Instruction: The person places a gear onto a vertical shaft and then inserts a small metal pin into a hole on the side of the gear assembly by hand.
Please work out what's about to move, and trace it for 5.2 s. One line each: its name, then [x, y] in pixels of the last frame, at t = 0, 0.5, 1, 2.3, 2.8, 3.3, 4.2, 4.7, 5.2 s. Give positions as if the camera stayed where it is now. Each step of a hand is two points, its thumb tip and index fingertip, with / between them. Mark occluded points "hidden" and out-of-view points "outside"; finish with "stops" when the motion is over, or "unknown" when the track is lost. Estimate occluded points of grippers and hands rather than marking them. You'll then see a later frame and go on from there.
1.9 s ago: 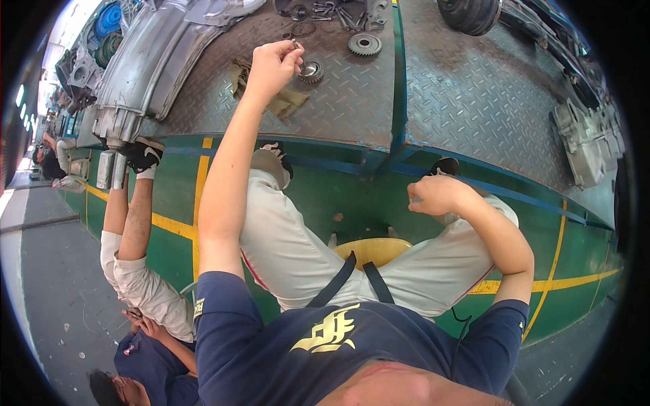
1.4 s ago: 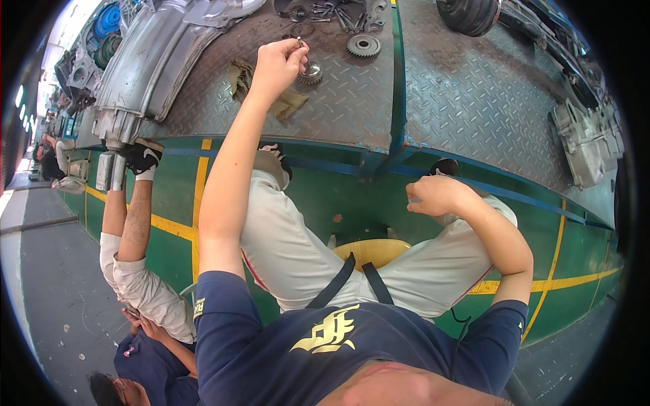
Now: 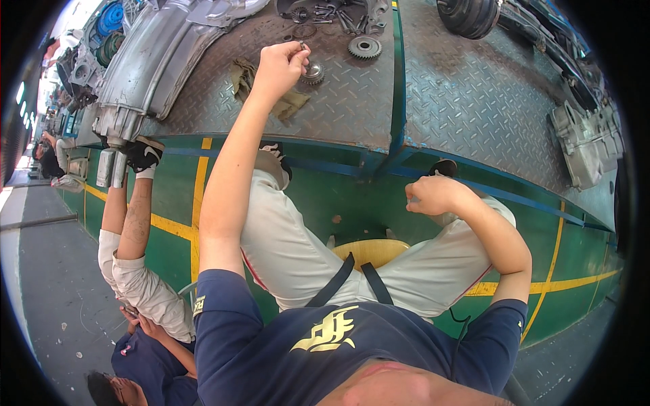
left hand: [307, 52]/[308, 54] [306, 52]/[307, 54] [306, 51]/[308, 53] [307, 52]/[307, 56] [308, 53]/[308, 53] [308, 53]/[306, 52] [319, 54]/[313, 48] [325, 64]/[321, 62] [324, 63]/[319, 64]
right hand: [411, 209]/[416, 200] [411, 209]/[416, 200] [411, 208]/[416, 199] [410, 209]/[416, 200] [410, 208]/[416, 199] [410, 208]/[416, 199] [398, 205]/[398, 197] [330, 54]/[308, 27] [310, 35]/[307, 27]

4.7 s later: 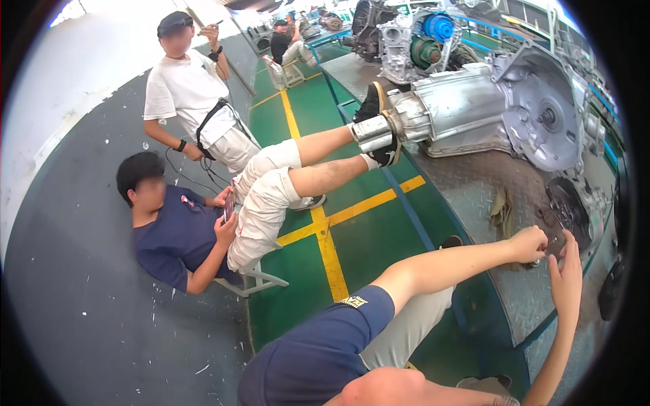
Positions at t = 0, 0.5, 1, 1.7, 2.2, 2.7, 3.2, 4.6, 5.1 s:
left hand: [540, 255]/[539, 250] [540, 253]/[538, 250] [536, 256]/[535, 250] [535, 253]/[537, 247] [535, 255]/[537, 250] [535, 256]/[537, 252] [536, 253]/[533, 248] [533, 253]/[537, 245] [529, 235]/[534, 234]
right hand: [555, 261]/[564, 234] [554, 231]/[556, 223] [553, 244]/[556, 242] [555, 249]/[555, 249] [556, 259]/[555, 258] [554, 264]/[555, 263] [550, 246]/[552, 242] [541, 237]/[544, 238] [541, 240]/[543, 238]

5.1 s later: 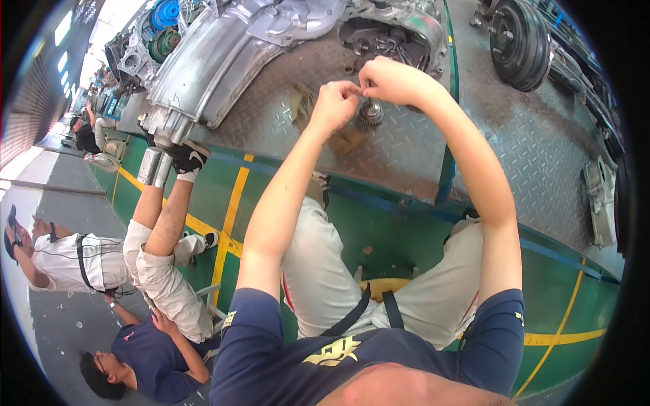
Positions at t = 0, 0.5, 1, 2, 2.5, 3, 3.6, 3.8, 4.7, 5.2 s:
left hand: [354, 98]/[360, 93] [354, 98]/[360, 95] [361, 102]/[362, 97] [384, 119]/[378, 99] [386, 119]/[380, 99] [386, 118]/[378, 99] [378, 121]/[371, 103] [380, 119]/[375, 101] [367, 120]/[362, 102] [367, 119]/[363, 101]
right hand: [367, 92]/[369, 88] [375, 108]/[376, 100] [370, 96]/[374, 92] [384, 85]/[388, 87] [387, 81]/[390, 82] [383, 83]/[388, 87] [383, 85]/[385, 87] [382, 77]/[389, 78] [365, 86]/[368, 84] [367, 87]/[374, 84]

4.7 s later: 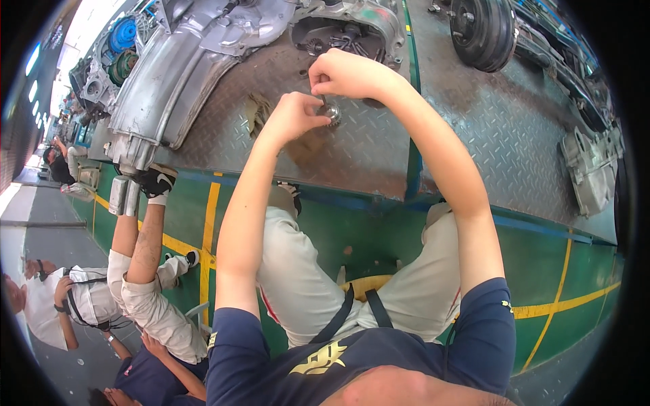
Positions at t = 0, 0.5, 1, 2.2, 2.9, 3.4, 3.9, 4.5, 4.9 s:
left hand: [325, 123]/[319, 105] [325, 122]/[319, 104] [323, 123]/[321, 105] [326, 125]/[321, 106] [330, 125]/[327, 104] [331, 125]/[328, 104] [331, 125]/[324, 105] [324, 123]/[326, 103] [322, 109]/[318, 108]

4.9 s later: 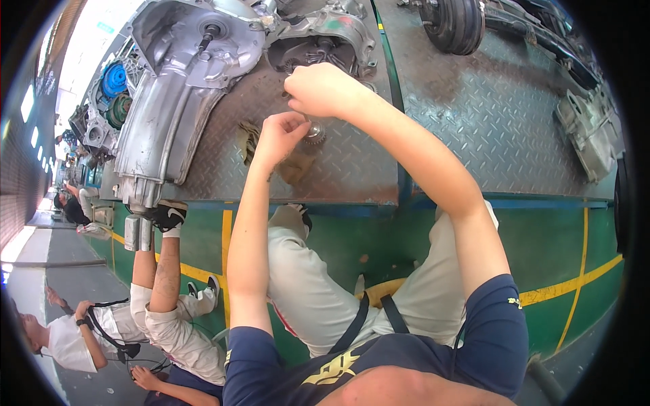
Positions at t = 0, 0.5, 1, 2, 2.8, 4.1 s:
thin metal bolt-like pin: [307, 118] [310, 121] [318, 120] [307, 122] [319, 124] [316, 122]
right hand: [297, 106]/[304, 96] [310, 113]/[321, 105] [324, 117]/[343, 109] [317, 107]/[315, 105] [346, 120]/[347, 119] [339, 120]/[341, 120]

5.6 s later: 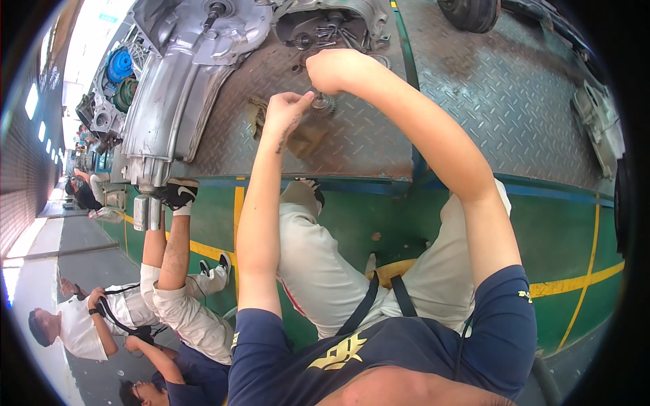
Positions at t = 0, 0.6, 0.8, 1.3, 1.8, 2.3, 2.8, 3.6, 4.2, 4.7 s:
right hand: [333, 87]/[325, 82] [337, 85]/[331, 82] [340, 88]/[334, 85] [341, 89]/[337, 88] [314, 94]/[314, 89] [319, 93]/[319, 89] [319, 87]/[327, 85] [317, 86]/[320, 84] [326, 83]/[345, 89] [320, 87]/[337, 87]

